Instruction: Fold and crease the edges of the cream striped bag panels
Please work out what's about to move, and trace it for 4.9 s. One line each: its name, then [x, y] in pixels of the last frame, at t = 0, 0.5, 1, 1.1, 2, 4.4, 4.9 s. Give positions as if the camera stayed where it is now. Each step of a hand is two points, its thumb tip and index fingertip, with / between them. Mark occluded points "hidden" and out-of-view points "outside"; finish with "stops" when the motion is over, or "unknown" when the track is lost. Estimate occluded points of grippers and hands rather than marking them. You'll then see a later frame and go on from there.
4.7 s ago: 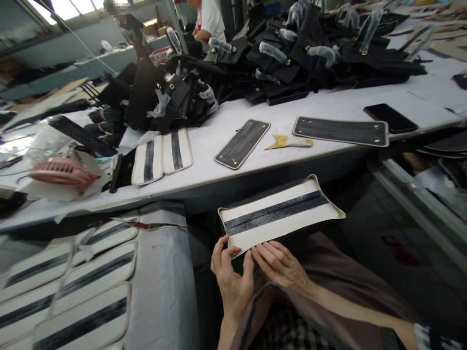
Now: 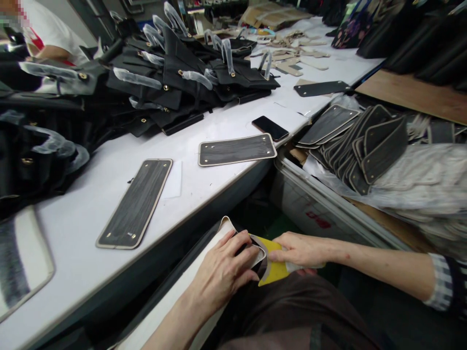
black bag with cream striped panel: [182, 292] [183, 289] [181, 286] [181, 285] [174, 293] [207, 278] [212, 285]
yellow notched scraper tool: [283, 262] [278, 263] [273, 265] [272, 265] [266, 271] hidden hidden
left hand: [259, 277]/[262, 253] [253, 274]/[260, 251] [249, 269]/[252, 256] [248, 269]/[250, 256] [236, 262]/[248, 249] [216, 218]/[229, 215] [230, 245]/[234, 223]
right hand: [268, 256]/[280, 268] [262, 256]/[275, 271] [255, 255]/[272, 272] [256, 255]/[273, 273] [247, 253]/[262, 277] unknown

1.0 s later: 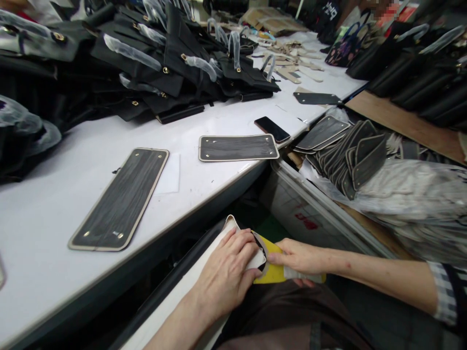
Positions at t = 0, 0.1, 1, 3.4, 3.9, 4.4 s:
black bag with cream striped panel: [186, 294] [186, 293] [179, 303] [214, 283] [218, 291] [218, 293]
yellow notched scraper tool: [282, 266] [281, 266] [274, 273] hidden hidden [234, 215]
left hand: [260, 272]/[263, 258] [259, 272]/[261, 258] [246, 265]/[261, 250] [226, 217]/[235, 214] [239, 247]/[239, 223] [242, 242]/[242, 226]
right hand: [265, 257]/[279, 274] [265, 257]/[279, 275] [256, 254]/[268, 279] unknown

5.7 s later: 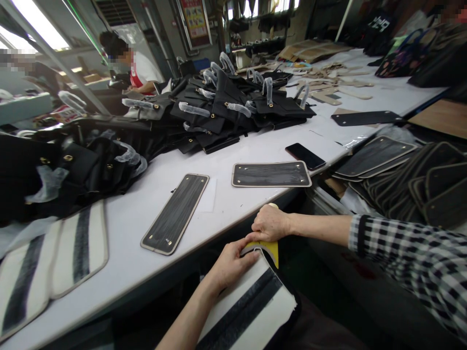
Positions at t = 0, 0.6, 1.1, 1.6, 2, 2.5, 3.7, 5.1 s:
black bag with cream striped panel: [239, 311] [239, 313] [238, 312] [229, 321] [224, 341] [221, 338] [229, 330] [220, 337]
yellow notched scraper tool: [269, 243] [270, 245] [270, 246] [271, 250] [273, 269] [277, 270] [266, 249] [220, 302]
left hand: [259, 255]/[264, 239] [259, 254]/[259, 255] [256, 254]/[257, 258] [258, 254]/[253, 261] [255, 251]/[255, 270] [254, 258]/[257, 251] [263, 256]/[265, 251] outside
right hand: [247, 238]/[260, 234] [246, 236]/[261, 237] [245, 237]/[260, 237] [247, 237]/[260, 238] [249, 248]/[265, 251] [256, 249]/[274, 260] [261, 259]/[258, 247] [202, 294]/[228, 280]

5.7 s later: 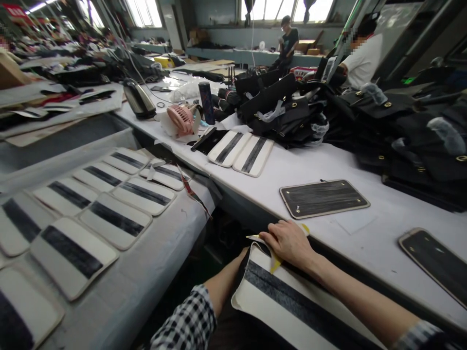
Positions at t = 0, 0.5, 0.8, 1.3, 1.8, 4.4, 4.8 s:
black bag with cream striped panel: [303, 309] [298, 306] [296, 301] [291, 300] [292, 303] hidden hidden
yellow notched scraper tool: [279, 253] [264, 243] [263, 244] [265, 247] [266, 249] outside outside
left hand: [252, 260]/[256, 258] [236, 233]/[240, 234] [250, 258]/[238, 234] [253, 257]/[252, 248] [252, 255]/[253, 258] unknown
right hand: [262, 233]/[273, 241] [242, 232]/[256, 234] [239, 233]/[254, 234] [241, 239]/[254, 237] [242, 241]/[255, 240] outside [223, 320]/[210, 336]

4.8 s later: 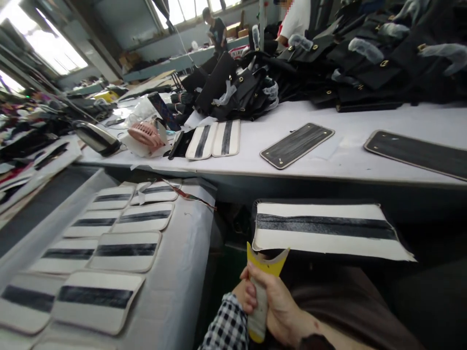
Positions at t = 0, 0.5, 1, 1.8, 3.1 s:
black bag with cream striped panel: hidden [328, 223] [328, 223] [334, 221] [337, 228]
yellow notched scraper tool: [263, 282] [257, 267] [258, 265] [263, 265] [277, 261]
right hand: [250, 259]/[246, 279] [250, 247]/[242, 263] [253, 242]/[241, 258] [258, 239]/[245, 258] [271, 236]/[257, 260]

